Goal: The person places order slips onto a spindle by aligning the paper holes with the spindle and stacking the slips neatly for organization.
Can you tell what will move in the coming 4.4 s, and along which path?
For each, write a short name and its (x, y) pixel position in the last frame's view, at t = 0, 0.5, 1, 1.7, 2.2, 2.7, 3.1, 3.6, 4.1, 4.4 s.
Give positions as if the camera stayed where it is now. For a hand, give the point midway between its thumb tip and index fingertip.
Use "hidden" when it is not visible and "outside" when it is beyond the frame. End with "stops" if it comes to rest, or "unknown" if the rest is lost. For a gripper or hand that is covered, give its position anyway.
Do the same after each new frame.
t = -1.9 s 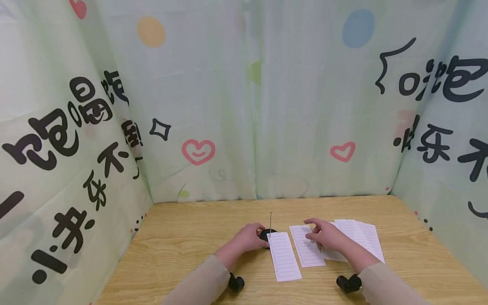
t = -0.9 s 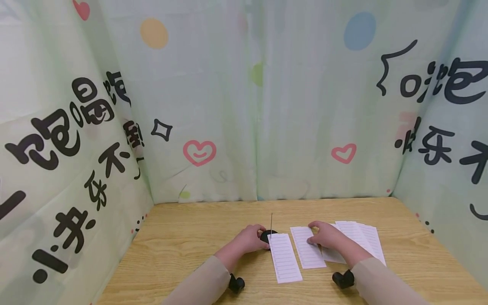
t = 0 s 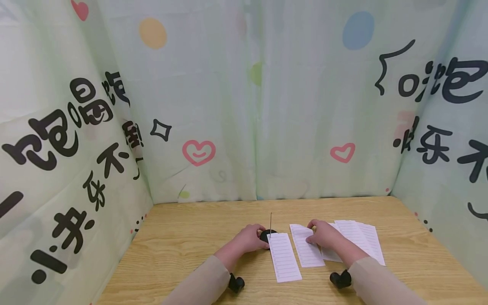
white lined order slip: (307, 246) (307, 245) (306, 244) (307, 237) (304, 232) (297, 232) (295, 233) (292, 234) (288, 235) (287, 234)
left hand: (273, 236) (273, 236) (273, 236) (273, 236) (273, 236) (273, 236) (273, 237) (271, 229) (274, 208) (278, 208)
right hand: (313, 234) (313, 233) (314, 230) (317, 218) (315, 213) (309, 212) (306, 212) (303, 212) (299, 212) (297, 212)

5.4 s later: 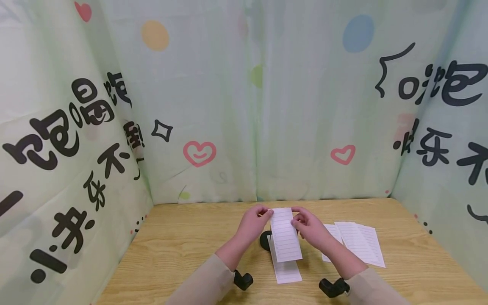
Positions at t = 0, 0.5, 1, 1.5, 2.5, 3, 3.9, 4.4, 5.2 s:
white lined order slip: (285, 235) (285, 234) (283, 233) (285, 238) (287, 255) stops
left hand: (279, 211) (278, 213) (277, 212) (276, 216) (276, 235) stops
right hand: (296, 213) (295, 213) (295, 213) (294, 215) (293, 234) (292, 236) (294, 237) (298, 235) (320, 230)

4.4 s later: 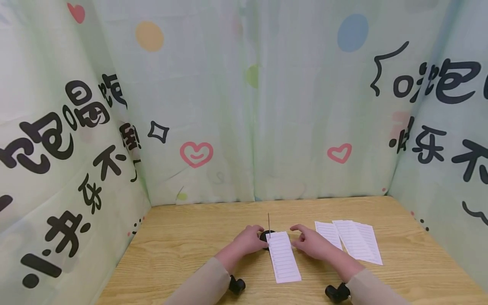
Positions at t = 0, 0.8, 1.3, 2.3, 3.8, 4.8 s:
white lined order slip: (352, 240) (352, 240) (352, 240) (351, 239) (352, 239) (347, 225)
right hand: (296, 234) (318, 229) (344, 226) (352, 224) (357, 221) (355, 205)

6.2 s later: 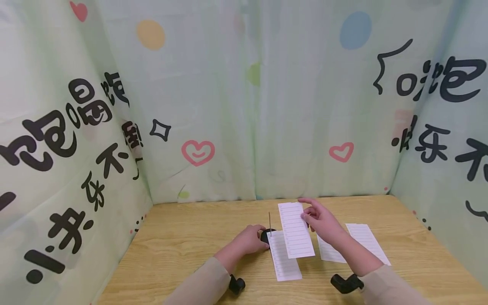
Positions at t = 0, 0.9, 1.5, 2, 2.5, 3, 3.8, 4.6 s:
white lined order slip: (296, 230) (286, 232) (285, 233) (284, 231) (285, 231) (283, 231) (283, 233) (284, 248)
left hand: (273, 236) (272, 209) (276, 209) (276, 210) (277, 210) (276, 209) (276, 212) (276, 227)
right hand: (305, 206) (295, 207) (293, 208) (293, 207) (293, 206) (293, 206) (292, 210) (291, 225)

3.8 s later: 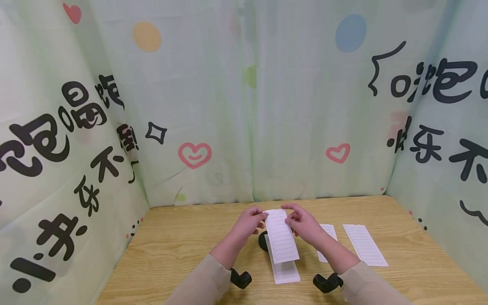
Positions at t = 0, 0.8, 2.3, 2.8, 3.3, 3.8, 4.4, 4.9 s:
white lined order slip: (281, 236) (283, 252) (282, 261) stops
white lined order slip: (328, 235) (328, 235) (328, 235) (328, 235) (329, 242) (330, 244) (326, 245) (324, 245)
left hand: (273, 214) (273, 229) (271, 236) stops
right hand: (289, 211) (289, 227) (302, 232) (327, 226) (331, 228) (332, 231) (332, 231) (336, 225)

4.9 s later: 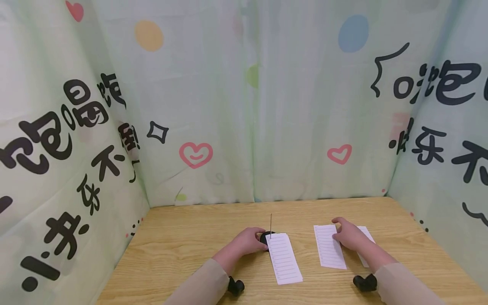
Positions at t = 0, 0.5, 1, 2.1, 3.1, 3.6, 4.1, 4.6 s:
white lined order slip: (329, 247) (328, 244) (318, 236) (287, 236) stops
left hand: (273, 238) (272, 238) (272, 238) (272, 236) (279, 209) stops
right hand: (337, 226) (336, 222) (326, 215) (295, 211) stops

